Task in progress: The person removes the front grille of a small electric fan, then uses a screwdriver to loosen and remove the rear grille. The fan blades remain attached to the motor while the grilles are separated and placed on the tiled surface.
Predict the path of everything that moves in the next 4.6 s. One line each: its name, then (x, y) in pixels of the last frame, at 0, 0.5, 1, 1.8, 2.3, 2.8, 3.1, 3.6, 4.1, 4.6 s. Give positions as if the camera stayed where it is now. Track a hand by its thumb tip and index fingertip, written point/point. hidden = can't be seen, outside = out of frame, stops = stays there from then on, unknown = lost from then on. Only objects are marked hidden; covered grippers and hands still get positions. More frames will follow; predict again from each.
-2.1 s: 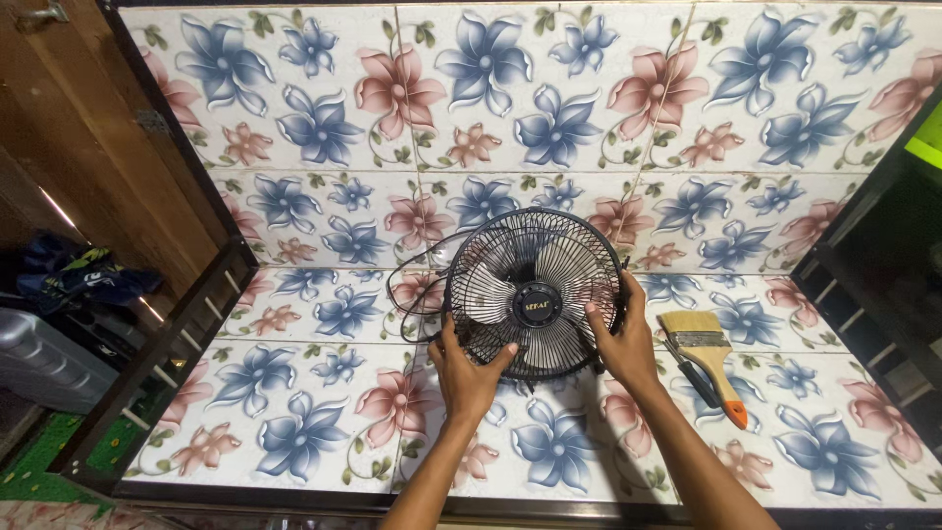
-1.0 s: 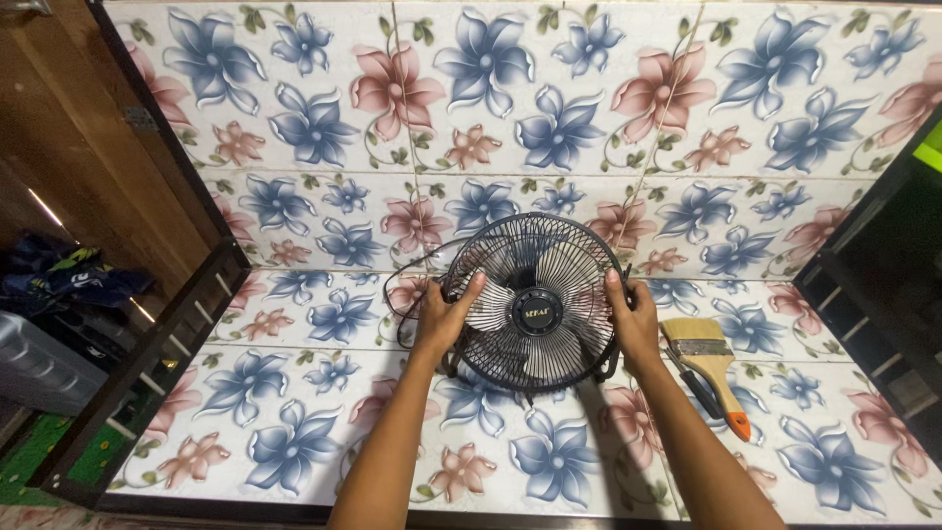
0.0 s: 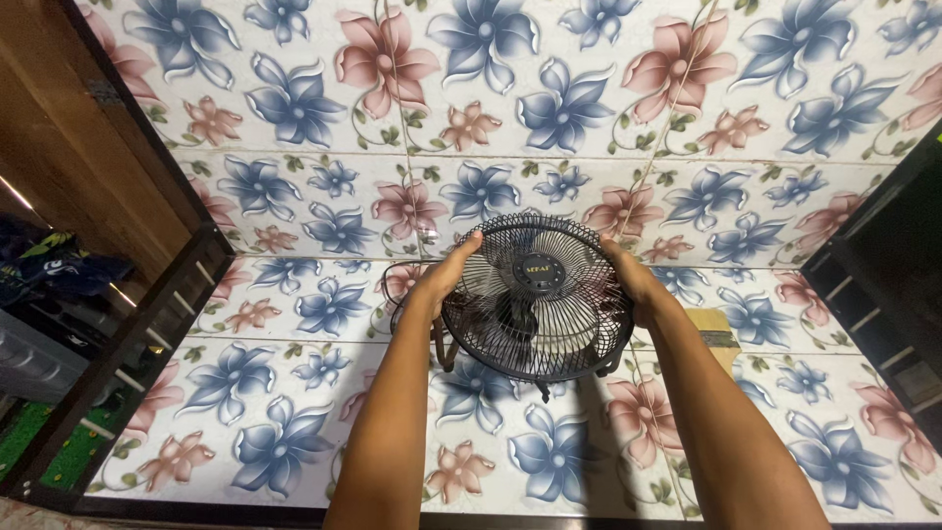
left hand: (480, 233)/(471, 242) (478, 235)/(470, 243) (471, 238)/(458, 253) (473, 238)/(459, 252) (472, 238)/(460, 254) (474, 238)/(459, 250) (472, 240)/(459, 249) (475, 238)/(464, 251) (469, 240)/(450, 261) (535, 237)/(483, 212)
right hand: (604, 240)/(580, 263) (602, 239)/(586, 260) (574, 304)/(615, 258) (528, 410)/(573, 294) (530, 410)/(569, 306) (542, 398)/(568, 313) (539, 401)/(567, 297) (541, 401)/(558, 298) (611, 344)/(654, 292) (596, 388)/(563, 358)

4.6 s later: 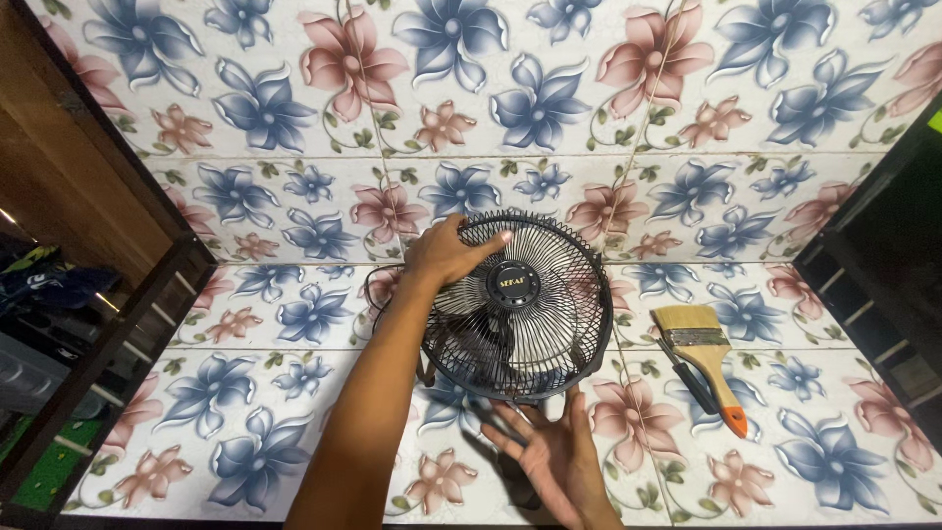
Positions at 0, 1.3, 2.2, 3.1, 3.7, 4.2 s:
small black electric fan: (511, 305) (511, 307) (512, 310) (492, 293) (498, 297) (492, 290)
left hand: (508, 242)/(457, 218) (504, 257)/(462, 259) (504, 258)/(452, 249) (434, 259)/(417, 276) (426, 294)/(448, 308) (469, 315)/(445, 328)
right hand: (573, 397)/(543, 366) (531, 389)/(605, 287) (540, 392)/(603, 292) (563, 331)/(592, 284) (526, 323)/(594, 287) (578, 302)/(590, 296)

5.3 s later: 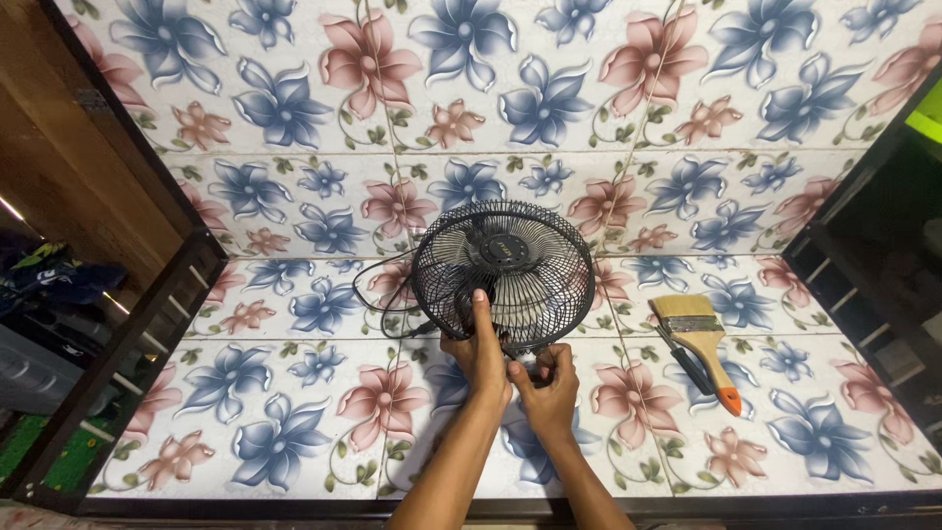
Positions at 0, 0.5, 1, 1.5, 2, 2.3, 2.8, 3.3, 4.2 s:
left hand: (478, 295)/(454, 322) (483, 294)/(455, 315) (492, 290)/(460, 310) (491, 289)/(457, 309) (489, 290)/(456, 316) (486, 291)/(457, 312) (495, 293)/(448, 316) (495, 288)/(461, 309) (485, 285)/(461, 299)
right hand: (509, 361)/(541, 363) (511, 361)/(541, 365) (510, 361)/(540, 362) (520, 353)/(537, 362) (521, 352)/(529, 363) (519, 352)/(523, 362) (520, 356)/(531, 357) (517, 362)/(539, 357) (510, 349)/(524, 352)

